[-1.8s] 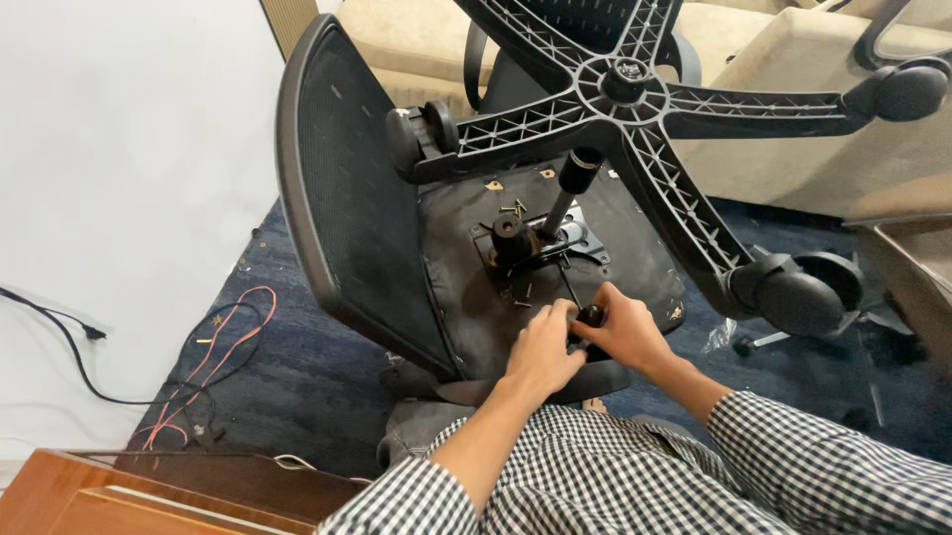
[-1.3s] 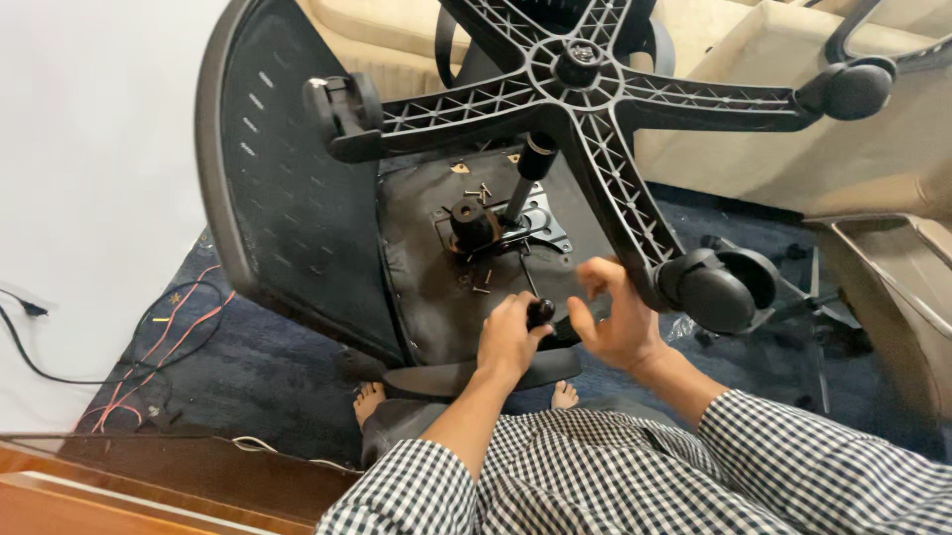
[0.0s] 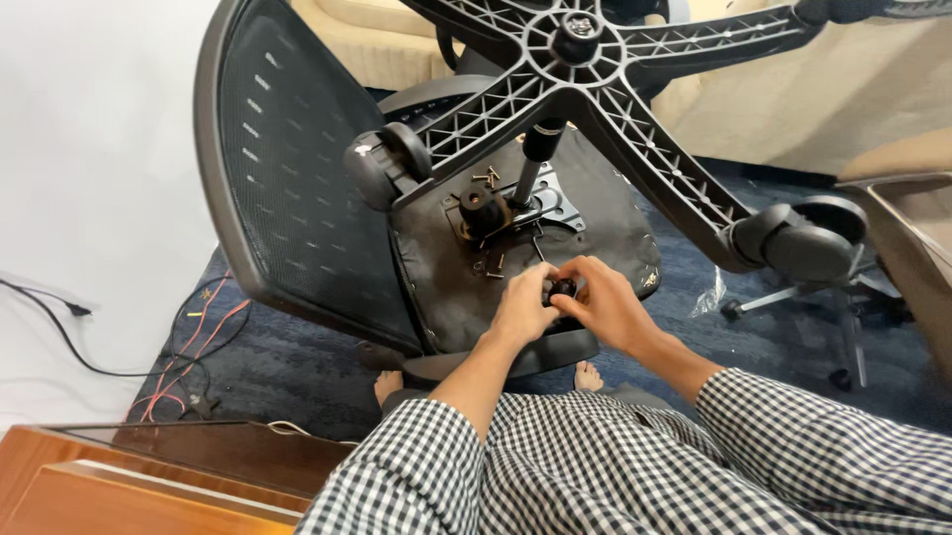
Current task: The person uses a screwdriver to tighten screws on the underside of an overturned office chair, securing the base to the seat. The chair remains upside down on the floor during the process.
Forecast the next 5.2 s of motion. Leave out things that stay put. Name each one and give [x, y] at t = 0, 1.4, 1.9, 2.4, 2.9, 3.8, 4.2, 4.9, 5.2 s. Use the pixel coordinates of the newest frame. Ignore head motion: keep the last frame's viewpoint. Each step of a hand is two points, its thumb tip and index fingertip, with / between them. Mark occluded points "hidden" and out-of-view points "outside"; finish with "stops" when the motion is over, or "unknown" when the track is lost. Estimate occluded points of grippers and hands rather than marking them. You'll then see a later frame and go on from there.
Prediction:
left hand: [557, 307]/[557, 276] [546, 301]/[542, 270] [545, 311]/[546, 277] [542, 297]/[532, 243] [547, 300]/[546, 272] [550, 318]/[546, 282] [545, 320]/[547, 286] [546, 318]/[539, 276] [546, 319]/[541, 278]
right hand: [555, 301]/[561, 275] [551, 301]/[548, 268] [542, 299]/[557, 277] [546, 296]/[540, 270] [555, 295]/[554, 266] [552, 312]/[560, 285] [547, 316]/[554, 286] stops

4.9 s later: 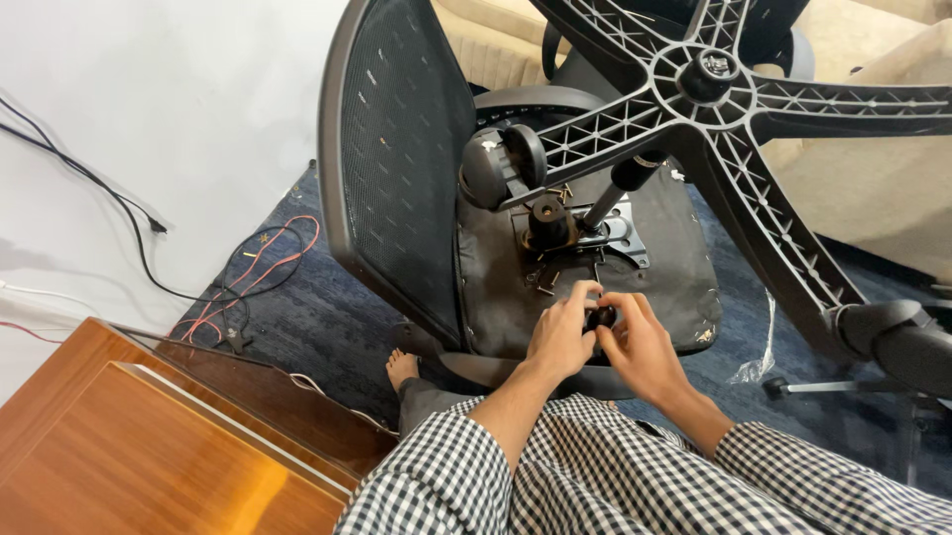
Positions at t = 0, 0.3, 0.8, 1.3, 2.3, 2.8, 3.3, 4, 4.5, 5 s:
left hand: [592, 336]/[595, 292] [591, 337]/[596, 294] [597, 336]/[609, 308] [595, 331]/[603, 291] [592, 334]/[601, 298] [593, 336]/[598, 302] [599, 341]/[602, 311] [601, 346]/[606, 317] [592, 346]/[605, 306] [603, 348]/[604, 307]
right hand: [599, 328]/[606, 302] [596, 333]/[602, 307] [597, 334]/[618, 315] [599, 327]/[612, 302] [597, 330]/[610, 302] [596, 332]/[616, 305] [596, 337]/[615, 315] [599, 339]/[624, 322] [597, 345]/[613, 315] [603, 336]/[617, 312]

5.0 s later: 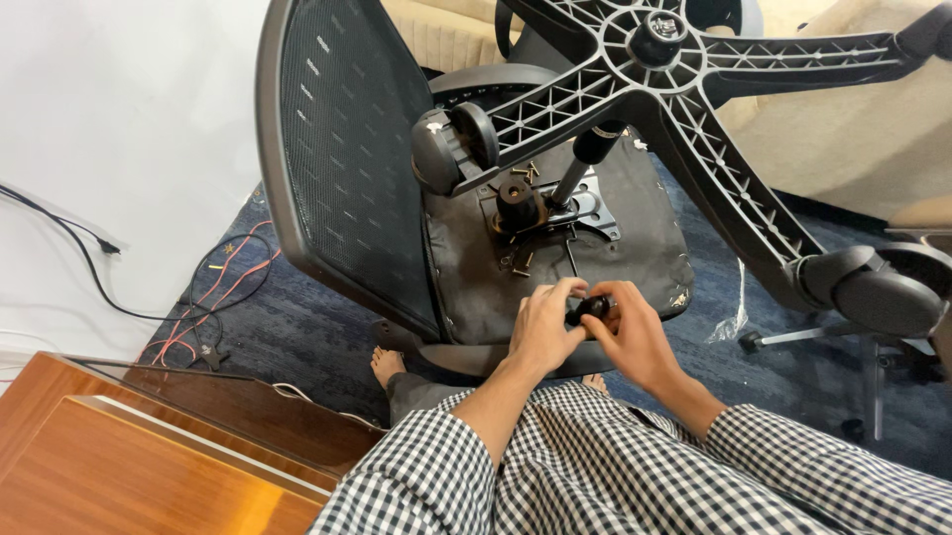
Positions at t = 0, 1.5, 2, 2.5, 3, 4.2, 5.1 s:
left hand: [584, 330]/[581, 289] [577, 320]/[580, 277] stops

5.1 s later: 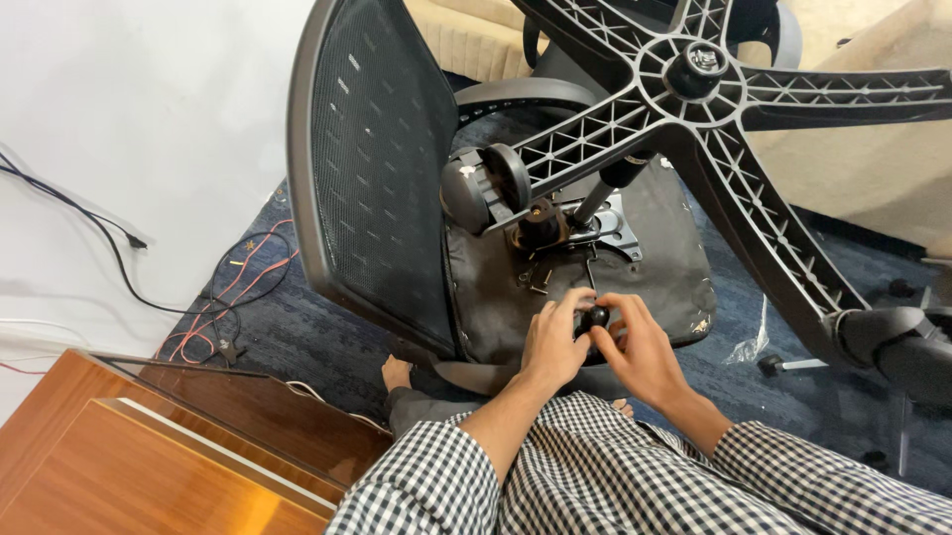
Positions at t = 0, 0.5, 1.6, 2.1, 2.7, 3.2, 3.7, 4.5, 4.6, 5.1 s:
left hand: [586, 335]/[590, 295] [587, 338]/[598, 307] [591, 341]/[603, 313] [591, 336]/[594, 297] [581, 343]/[598, 309] [590, 341]/[597, 301] [602, 348]/[604, 308] [587, 344]/[593, 304] [584, 342]/[596, 310] [575, 335]/[582, 300]
right hand: [591, 331]/[600, 302] [589, 338]/[611, 312] [590, 339]/[613, 318] [596, 333]/[606, 305] [586, 341]/[606, 309] [594, 333]/[607, 307] [599, 334]/[608, 313] [587, 339]/[601, 311] [583, 342]/[603, 318] [577, 333]/[585, 305]

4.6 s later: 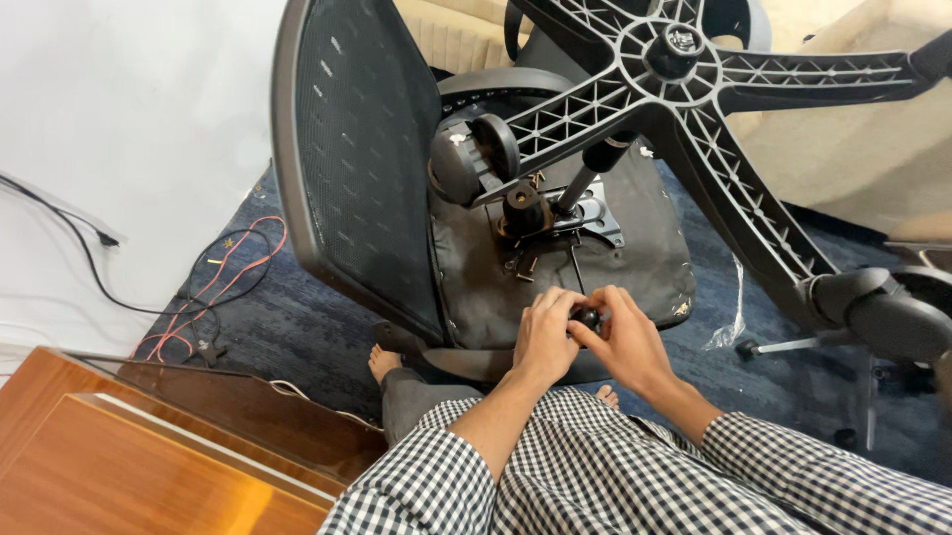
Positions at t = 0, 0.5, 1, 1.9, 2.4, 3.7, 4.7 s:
left hand: [574, 329]/[585, 297] [566, 323]/[572, 288] [575, 326]/[577, 283] [575, 320]/[581, 282] [581, 328]/[576, 287] [573, 326]/[570, 280] [575, 324]/[576, 293]
right hand: [574, 328]/[592, 304] [568, 319]/[575, 292] [573, 315]/[587, 287] [573, 314]/[589, 284] [576, 317]/[591, 291] [574, 319]/[582, 288] [573, 320]/[580, 291]

